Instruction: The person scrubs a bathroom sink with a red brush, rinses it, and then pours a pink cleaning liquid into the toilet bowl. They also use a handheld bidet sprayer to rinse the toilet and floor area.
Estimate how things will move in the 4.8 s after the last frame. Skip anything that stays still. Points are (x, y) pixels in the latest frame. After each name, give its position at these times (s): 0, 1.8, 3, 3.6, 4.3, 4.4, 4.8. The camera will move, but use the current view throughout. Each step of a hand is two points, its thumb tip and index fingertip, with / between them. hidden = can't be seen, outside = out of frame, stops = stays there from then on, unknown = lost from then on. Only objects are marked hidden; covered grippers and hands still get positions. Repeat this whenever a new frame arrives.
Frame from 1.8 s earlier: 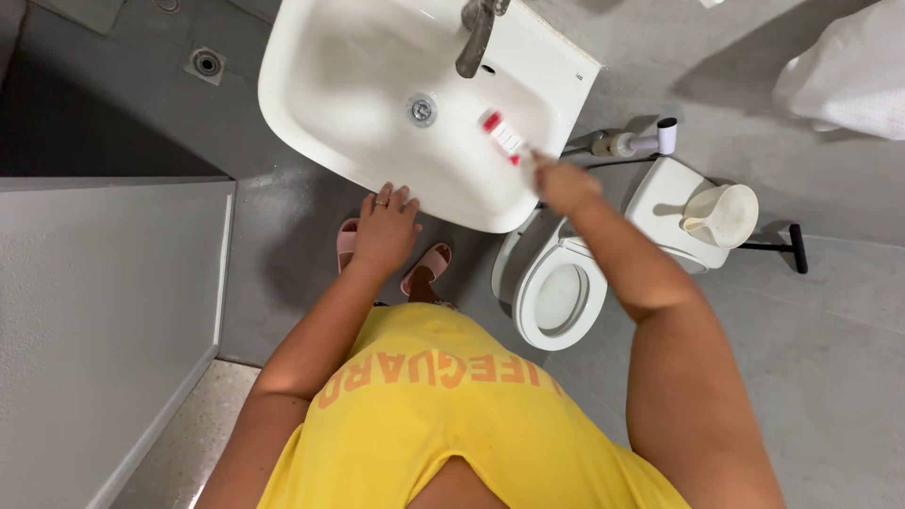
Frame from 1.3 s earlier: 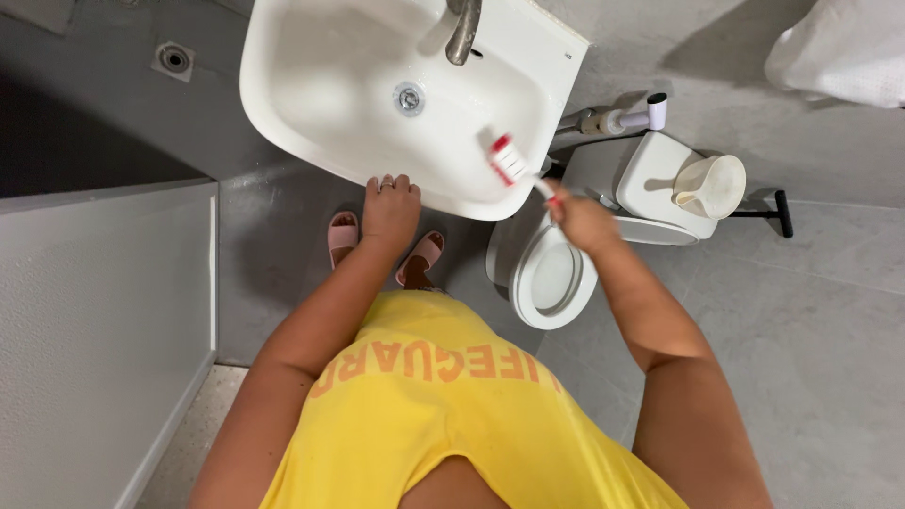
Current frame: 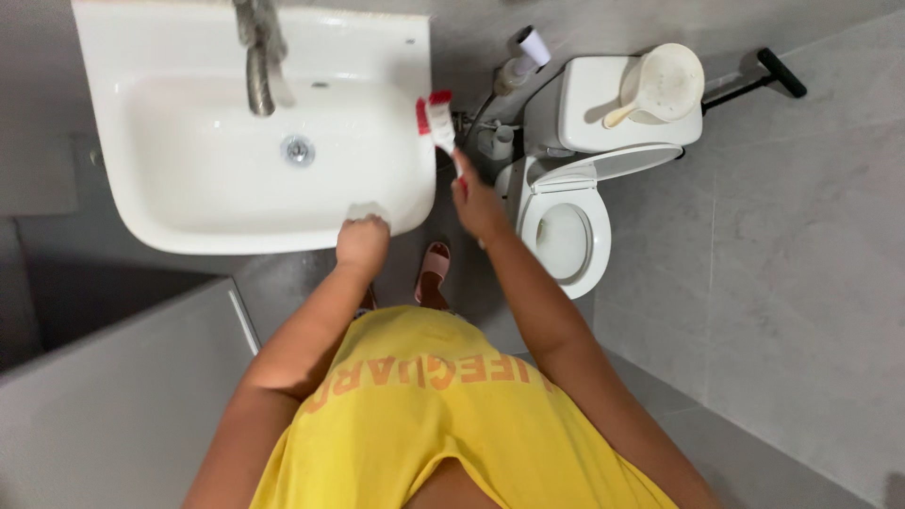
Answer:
red and white scrub brush: (450, 148) (600, 182) outside outside outside outside outside
right hand: (455, 193)/(459, 160) (583, 214)/(594, 183) outside outside outside outside outside

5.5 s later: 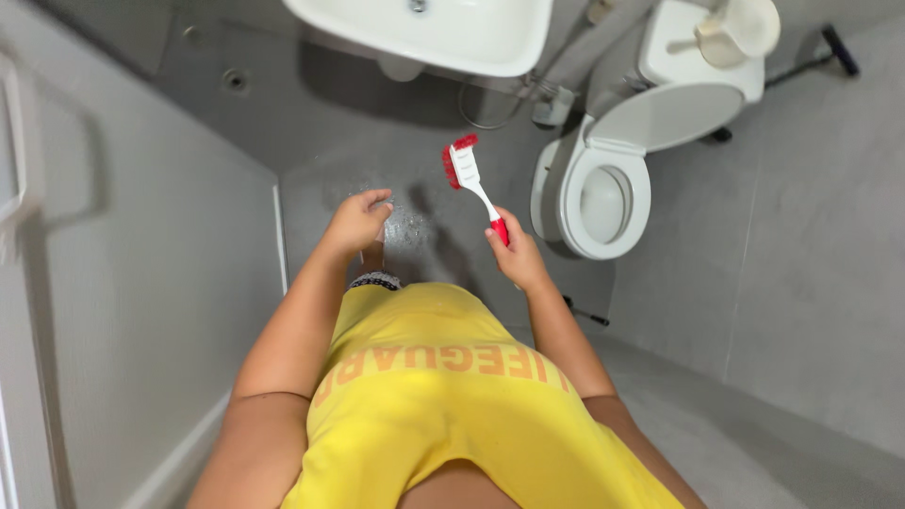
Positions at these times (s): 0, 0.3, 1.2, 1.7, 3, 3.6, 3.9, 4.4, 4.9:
red and white scrub brush: (477, 188) (496, 125) (769, 26) (745, 23) stops
white bathroom door: (113, 269) (113, 269) (113, 269) (113, 269) (196, 298) (395, 421) (409, 452) (400, 488) (400, 488)
left hand: (391, 209)/(390, 192) (427, 134)/(431, 120) (563, 22)/(561, 13) outside (276, 129)/(256, 134) (461, 264)/(460, 268) (425, 271)/(420, 275) (299, 271)/(290, 279) (108, 272)/(102, 283)
right hand: (487, 234)/(492, 211) (490, 173)/(500, 157) (754, 49)/(746, 49) (718, 81)/(701, 70) outside outside (433, 33)/(430, 40) (327, 90)/(321, 96) outside

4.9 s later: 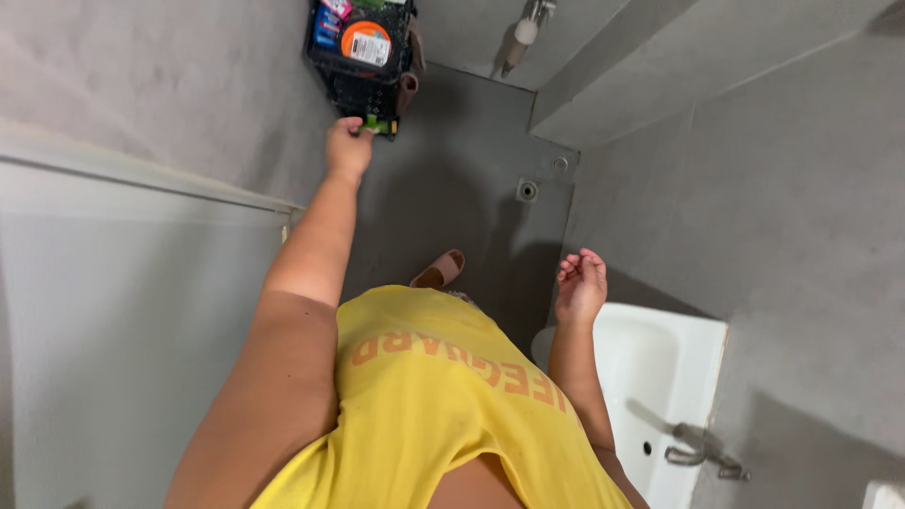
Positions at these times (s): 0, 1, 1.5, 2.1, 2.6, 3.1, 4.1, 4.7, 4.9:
pink spouted cleaner pouch: (337, 7) outside outside (548, 310) (570, 346) (498, 474) outside outside outside
left hand: (368, 130)/(358, 122) (339, 0)/(332, 4) (315, 19)/(314, 10) (522, 295)/(534, 296) (582, 324)/(585, 320) (517, 454)/(528, 460) outside outside outside
right hand: (590, 257)/(585, 252) (496, 212)/(492, 208) (491, 245)/(490, 240) (550, 322)/(547, 312) (534, 361)/(534, 363) (448, 433)/(458, 431) outside outside outside

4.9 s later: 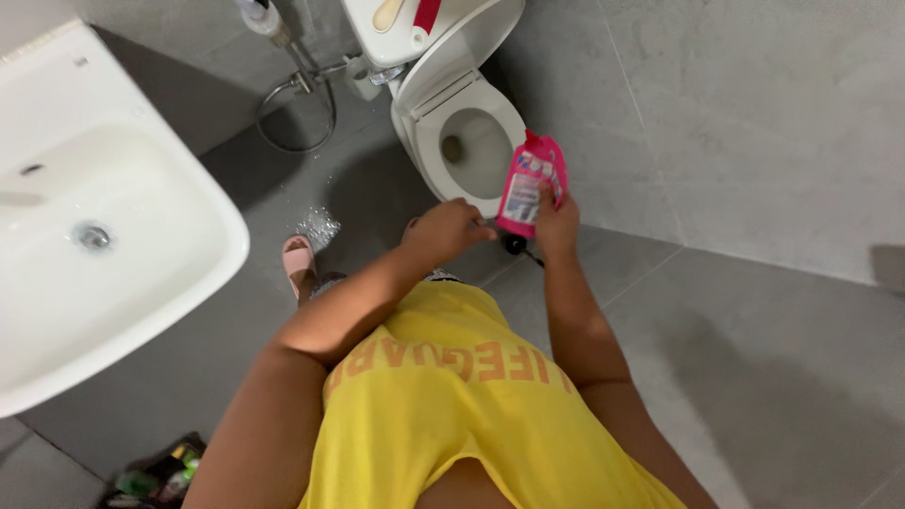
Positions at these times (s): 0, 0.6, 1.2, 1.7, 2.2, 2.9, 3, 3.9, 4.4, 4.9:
pink spouted cleaner pouch: (532, 185) (551, 141) (559, 166) (561, 167) (540, 115) (537, 172) (540, 177) (549, 178) (556, 149) (561, 161)
left hand: (491, 238)/(476, 230) (409, 196)/(400, 196) (419, 188)/(410, 189) (412, 188)/(403, 190) (410, 198)/(399, 199) (504, 196)/(498, 201) (508, 200)/(502, 204) (417, 205)/(409, 207) (408, 208)/(401, 212) (406, 214)/(399, 218)
right hand: (543, 183)/(544, 184) (575, 141)/(572, 131) (578, 169)/(577, 161) (580, 163)/(579, 160) (555, 113)/(557, 103) (530, 190)/(523, 166) (545, 178)/(524, 170) (554, 171)/(561, 162) (564, 143)/(568, 139) (567, 152)/(572, 150)

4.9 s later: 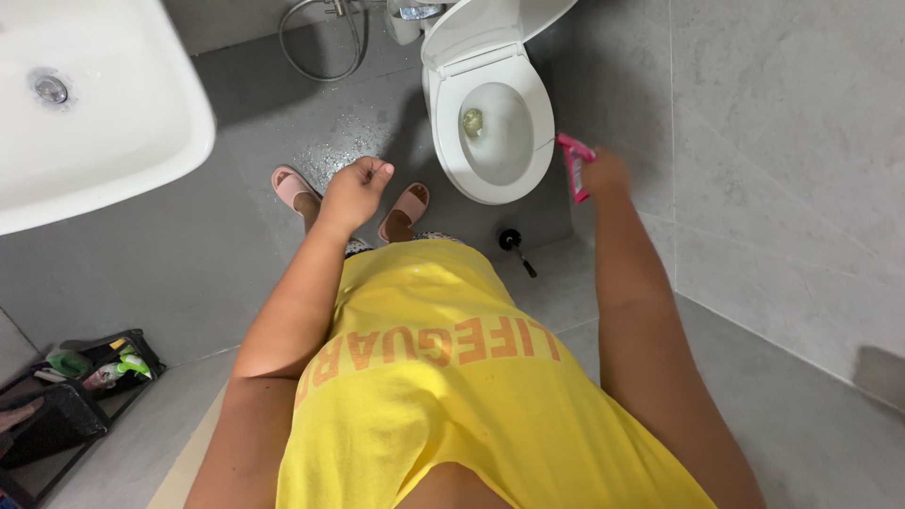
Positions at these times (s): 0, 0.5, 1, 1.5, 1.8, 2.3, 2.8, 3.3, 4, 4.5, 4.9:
pink spouted cleaner pouch: (575, 165) (575, 173) (570, 212) (511, 196) (448, 181) (432, 168) (442, 170) (418, 155) (425, 156) (518, 210) (580, 251)
left hand: (390, 169)/(384, 171) (371, 172)/(365, 176) (316, 187)/(316, 187) (230, 257)/(236, 254) (209, 277)/(219, 278) (224, 283)/(232, 284) (191, 284)/(201, 282) (207, 288)/(216, 288) (213, 305)/(221, 303) (252, 284)/(257, 285) (282, 264)/(285, 266)
right hand: (585, 157)/(590, 158) (588, 161)/(577, 157) (594, 229)/(566, 178) (502, 198)/(504, 192) (462, 186)/(467, 177) (446, 176)/(453, 166) (432, 191)/(441, 162) (421, 144)/(427, 154) (412, 163)/(427, 149) (511, 217)/(514, 210) (588, 247)/(585, 256)

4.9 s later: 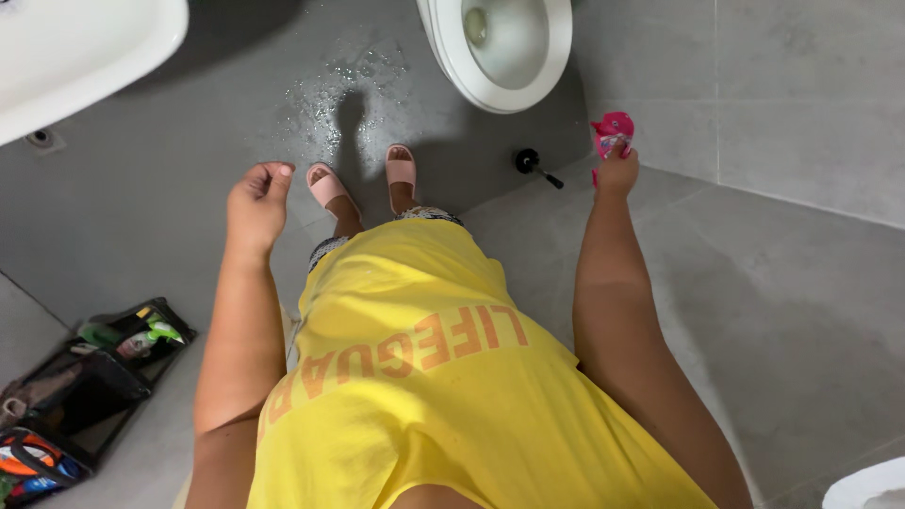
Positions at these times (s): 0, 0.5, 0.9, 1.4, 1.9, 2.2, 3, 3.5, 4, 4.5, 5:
pink spouted cleaner pouch: (612, 141) (569, 117) (523, 19) outside (388, 2) (310, 86) (78, 289) outside outside outside outside
small clear pouch cap: hidden hidden hidden hidden (276, 215) (216, 239) outside outside hidden hidden hidden
left hand: (286, 167)/(290, 172) (292, 165)/(296, 169) (266, 190)/(277, 192) (259, 222)/(268, 223) (288, 211)/(280, 202) (302, 175)/(276, 165) (6, 326)/outside outside outside outside outside
right hand: (621, 134)/(618, 147) (579, 115)/(579, 127) (534, 10)/(536, 26) outside outside (313, 122)/(299, 95) (56, 286)/(51, 273) outside outside outside outside

